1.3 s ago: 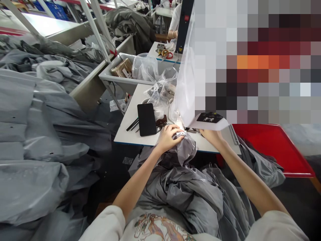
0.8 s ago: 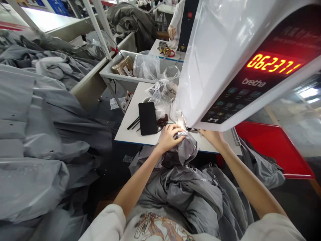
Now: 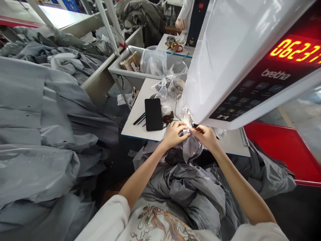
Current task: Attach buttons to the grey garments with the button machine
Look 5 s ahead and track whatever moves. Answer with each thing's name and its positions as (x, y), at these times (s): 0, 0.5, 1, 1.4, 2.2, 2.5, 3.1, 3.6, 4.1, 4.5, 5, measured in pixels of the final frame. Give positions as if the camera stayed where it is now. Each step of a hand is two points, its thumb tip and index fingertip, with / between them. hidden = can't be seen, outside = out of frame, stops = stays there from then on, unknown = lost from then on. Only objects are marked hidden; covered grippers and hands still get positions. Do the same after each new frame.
grey garment: (188, 179) (189, 179) (187, 180) (188, 181) (186, 182) (184, 185) (177, 187) (176, 184) (178, 184) stops
right hand: (192, 130)/(192, 133) (193, 130)/(193, 133) (190, 131)/(189, 131) (193, 137)/(187, 131) (192, 139)/(187, 133) (196, 131)/(196, 132) (194, 130)/(196, 133) (194, 130)/(195, 133) (194, 130)/(195, 133) (194, 130)/(195, 133) (198, 130)/(198, 133)

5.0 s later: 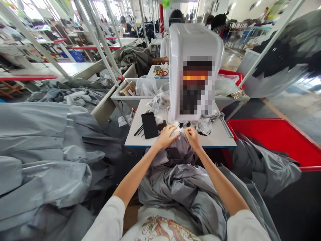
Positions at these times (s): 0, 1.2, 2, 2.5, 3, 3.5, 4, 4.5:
grey garment: (178, 179) (192, 174) (184, 171) (175, 175) (186, 177) (205, 180) (200, 177) (197, 173)
left hand: (178, 134)/(177, 129) (176, 163)/(173, 169) (143, 173)/(131, 183) unknown
right hand: (185, 129)/(186, 132) (203, 164)/(208, 170) (206, 160)/(205, 159) (213, 158)/(208, 149) unknown

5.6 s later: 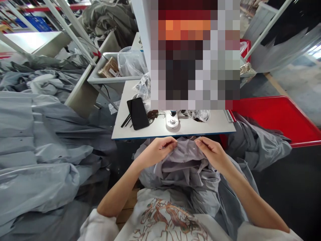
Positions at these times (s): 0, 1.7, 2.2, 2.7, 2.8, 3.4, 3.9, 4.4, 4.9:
grey garment: (185, 166) (182, 170) (182, 171) (182, 170) (181, 170) (180, 168) (176, 166) stops
small dark button: hidden hidden hidden hidden hidden (180, 116) (172, 120) stops
left hand: (177, 144)/(176, 149) (172, 162)/(170, 170) (172, 163)/(171, 171) (173, 162)/(171, 170) (172, 162)/(171, 170) (174, 160)/(175, 167) (171, 160)/(171, 167) stops

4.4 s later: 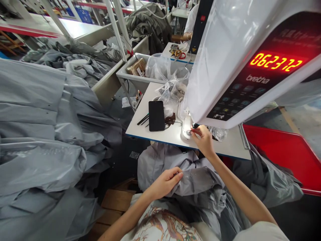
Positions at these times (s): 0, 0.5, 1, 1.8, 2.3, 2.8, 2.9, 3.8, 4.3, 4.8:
grey garment: (188, 181) (187, 182) (186, 180) (189, 174) (187, 169) (186, 171) (186, 171) (189, 173) stops
left hand: (183, 173)/(181, 181) (182, 175)/(180, 182) (183, 174)/(182, 182) (190, 135)/(183, 142) (188, 129)/(183, 133) (187, 131)/(185, 127) (186, 130)/(188, 128) (190, 135)/(190, 130) stops
right hand: (192, 132)/(192, 130) (192, 132)/(191, 129) (194, 140)/(189, 136) (195, 138)/(195, 142) (193, 129)/(193, 136) (194, 131)/(194, 132) (194, 131)/(194, 132) (219, 135)/(215, 133) (219, 133)/(215, 132) (220, 132)/(216, 130)

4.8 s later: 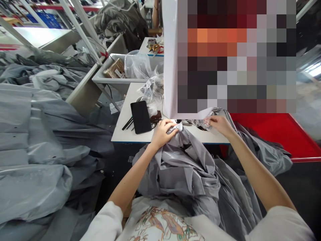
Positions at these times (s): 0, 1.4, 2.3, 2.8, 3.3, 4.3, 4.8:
grey garment: (181, 170) (181, 169) (174, 171) (173, 171) (173, 172) (176, 170) (176, 170)
right hand: (206, 121)/(204, 120) (212, 121)/(209, 121) (178, 127)/(176, 128) (179, 130)/(175, 126) (178, 132)/(175, 126) (186, 122)/(187, 122) (195, 121)/(195, 121)

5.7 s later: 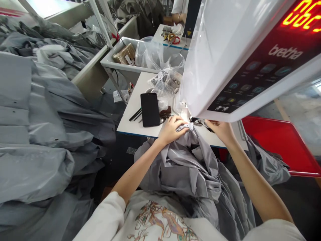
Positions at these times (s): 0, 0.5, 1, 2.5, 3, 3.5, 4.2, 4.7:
grey garment: (182, 169) (182, 169) (183, 167) (182, 169) (182, 169) (181, 170) (176, 175) (177, 175)
right hand: (207, 122)/(207, 123) (207, 120)/(208, 122) (208, 121)/(206, 122) (190, 123)/(192, 129) (188, 126)/(189, 127) (189, 128)/(189, 125) (192, 125)/(193, 127) (192, 125)/(193, 127)

